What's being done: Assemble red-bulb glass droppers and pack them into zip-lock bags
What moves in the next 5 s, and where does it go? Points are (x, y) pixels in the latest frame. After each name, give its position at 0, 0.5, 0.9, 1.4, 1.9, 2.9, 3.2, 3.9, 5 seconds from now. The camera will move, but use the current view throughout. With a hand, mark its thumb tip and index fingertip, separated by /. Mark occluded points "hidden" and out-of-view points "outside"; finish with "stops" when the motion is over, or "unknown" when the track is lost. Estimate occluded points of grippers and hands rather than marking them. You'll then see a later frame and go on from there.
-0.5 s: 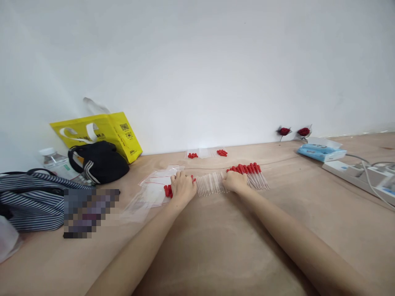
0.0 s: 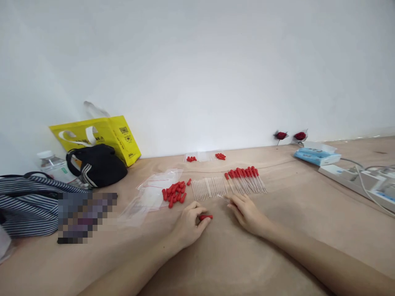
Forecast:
red rubber bulb: (206, 217) (206, 209) (204, 213) (208, 218) (207, 219) (226, 176) stops
clear glass dropper tube: (228, 199) (222, 212) (217, 215) (220, 218) (218, 218) (230, 185) hidden hidden (232, 186)
red rubber bulb: (189, 183) (189, 183) (189, 183) (189, 183) (189, 183) (189, 183) (189, 183) hidden (208, 213)
left hand: (207, 218)/(211, 216) (208, 213)/(211, 213) (209, 213)/(211, 216) (212, 219)/(213, 224) (213, 220)/(215, 226) (203, 214)/(204, 213) (202, 215)/(205, 213) (191, 179)/(189, 180) (207, 215)/(212, 214)
right hand: (230, 205)/(224, 202) (227, 216)/(220, 216) (224, 220)/(217, 219) (224, 219)/(221, 223) (220, 218)/(218, 224) (233, 183)/(232, 183) (228, 182)/(229, 184) (227, 184)/(231, 187) (236, 211)/(229, 209)

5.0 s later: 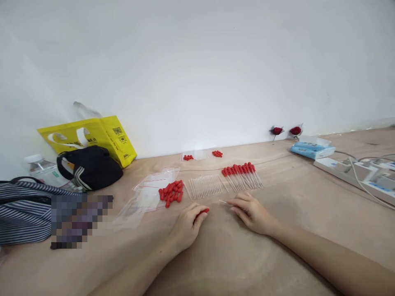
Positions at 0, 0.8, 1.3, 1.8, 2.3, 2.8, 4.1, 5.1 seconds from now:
red rubber bulb: (204, 211) (202, 213) (205, 221) (206, 218) (221, 173) stops
clear glass dropper tube: (228, 203) (215, 214) (218, 219) (216, 218) (225, 182) (223, 182) (227, 184) (227, 184)
red rubber bulb: hidden hidden hidden hidden hidden hidden (209, 219) (206, 211)
clear glass dropper tube: hidden hidden hidden hidden hidden hidden (230, 201) (220, 213)
left hand: (204, 214)/(209, 212) (206, 214)/(210, 217) (211, 222)/(211, 227) (209, 220)/(212, 223) (201, 215)/(199, 218) (202, 216)/(199, 219) (206, 223)/(208, 216) (210, 212)/(213, 216)
right hand: (233, 208)/(226, 207) (222, 219)/(217, 220) (222, 219)/(219, 222) (220, 221)/(218, 224) (226, 180)/(226, 180) (223, 179)/(224, 182) (238, 206)/(229, 202) (226, 219)/(222, 221)

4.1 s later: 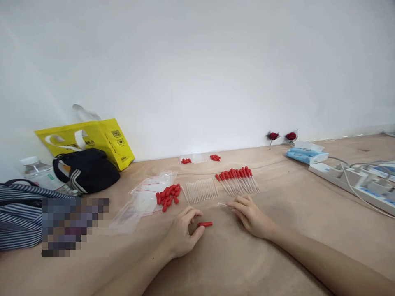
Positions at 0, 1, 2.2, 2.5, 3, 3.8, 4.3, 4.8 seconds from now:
red rubber bulb: (206, 224) (203, 215) (204, 226) (208, 204) (216, 177) stops
clear glass dropper tube: (226, 206) (217, 217) (216, 225) (221, 212) (221, 186) hidden hidden (221, 189)
clear glass dropper tube: hidden hidden hidden hidden hidden hidden (213, 185) (222, 215)
left hand: (203, 227)/(205, 221) (207, 217)/(210, 220) (210, 227)/(210, 233) (202, 219)/(201, 210) (196, 220)/(194, 217) (179, 194)/(177, 195) (177, 187)/(176, 190) (198, 225)/(201, 223)
right hand: (235, 210)/(226, 207) (223, 223)/(218, 225) (219, 225)/(218, 231) (223, 217)/(222, 222) (222, 182)/(225, 188) (216, 185)/(220, 190) (217, 184)/(220, 189) (229, 217)/(233, 220)

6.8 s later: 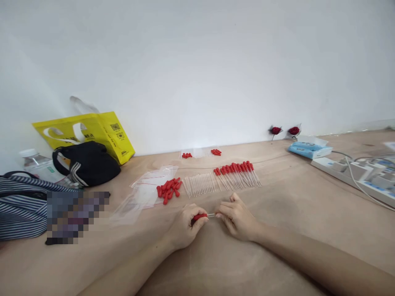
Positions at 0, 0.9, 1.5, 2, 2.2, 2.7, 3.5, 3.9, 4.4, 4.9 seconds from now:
red rubber bulb: (201, 217) (214, 183) (217, 172) stops
clear glass dropper tube: (214, 215) (225, 191) (221, 182) stops
red rubber bulb: hidden hidden hidden hidden hidden (176, 193) (202, 212) (200, 206) (198, 208) (201, 216)
clear glass dropper tube: hidden hidden hidden hidden hidden (221, 202) (224, 206) (218, 203) (212, 209) (214, 215)
left hand: (206, 217)/(207, 222) (198, 209)/(198, 202) (201, 215)/(202, 215) (200, 211)/(197, 209) (182, 198)/(180, 200) (178, 194)/(174, 199) (204, 212)/(205, 214) (202, 209)/(205, 208) (204, 208)/(205, 210) (207, 216)/(208, 221)
right hand: (220, 213)/(218, 219) (229, 194)/(228, 200) (224, 180)/(223, 178) (218, 182)/(220, 186) (220, 182)/(219, 186) (230, 203)/(235, 204) (228, 206)/(230, 209) (225, 204)/(223, 206) (219, 212)/(214, 213) (220, 214)/(215, 218)

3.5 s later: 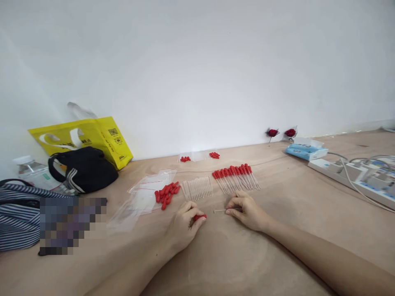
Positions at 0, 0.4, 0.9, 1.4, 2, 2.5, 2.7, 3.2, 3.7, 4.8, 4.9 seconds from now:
red rubber bulb: (201, 217) (199, 211) (197, 212) (200, 221) (200, 220) (212, 175) stops
clear glass dropper tube: (223, 210) (217, 207) (211, 213) (213, 219) (212, 220) (217, 184) (216, 184) hidden hidden (217, 186) (217, 186)
red rubber bulb: hidden hidden hidden hidden hidden hidden hidden hidden (158, 194) (203, 218) (201, 217)
left hand: (203, 217)/(204, 218) (201, 213)/(204, 212) (203, 213)/(204, 215) (207, 221)/(207, 225) (205, 220)/(207, 220) (195, 217)/(193, 218) (195, 218)/(193, 218) (174, 197)/(172, 199) (163, 193)/(160, 196) (203, 219)/(208, 220) (202, 217)/(206, 219)
right hand: (228, 210)/(229, 212) (224, 208)/(222, 210) (218, 217)/(213, 218) (219, 218)/(215, 223) (217, 223)/(214, 226) (217, 182)/(217, 181) (215, 182)/(215, 182) (213, 183)/(214, 186) (214, 184)/(215, 187) (227, 215)/(224, 218) (227, 214)/(225, 216)

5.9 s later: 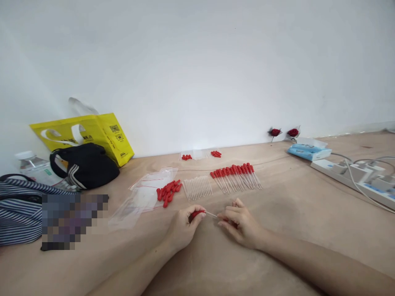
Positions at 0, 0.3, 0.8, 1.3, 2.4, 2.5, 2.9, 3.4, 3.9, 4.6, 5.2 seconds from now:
red rubber bulb: (198, 213) (201, 218) (203, 220) (204, 219) (212, 175) stops
clear glass dropper tube: (212, 215) (215, 216) (216, 219) (215, 219) (217, 183) stops
red rubber bulb: hidden hidden hidden hidden hidden hidden hidden (163, 192) (200, 212) (201, 209) (199, 215)
clear glass dropper tube: hidden hidden hidden hidden hidden hidden hidden (209, 182) (226, 202) (216, 211) (213, 217)
left hand: (203, 213)/(206, 216) (205, 219)/(207, 222) (208, 221)/(209, 226) (208, 221)/(211, 226) (196, 215)/(195, 219) (196, 216)/(195, 219) (195, 211)/(193, 215) (170, 189)/(166, 191) (195, 211)/(196, 212) (204, 211)/(206, 213) (204, 215)/(205, 220)
right hand: (222, 222)/(220, 225) (226, 217)/(218, 219) (224, 218)/(220, 223) (221, 221)/(219, 226) (218, 180)/(220, 181) (218, 180)/(220, 181) (210, 184)/(213, 188) (210, 181)/(214, 186) (234, 207)/(226, 204) (224, 215)/(218, 216) (222, 223)/(218, 229)

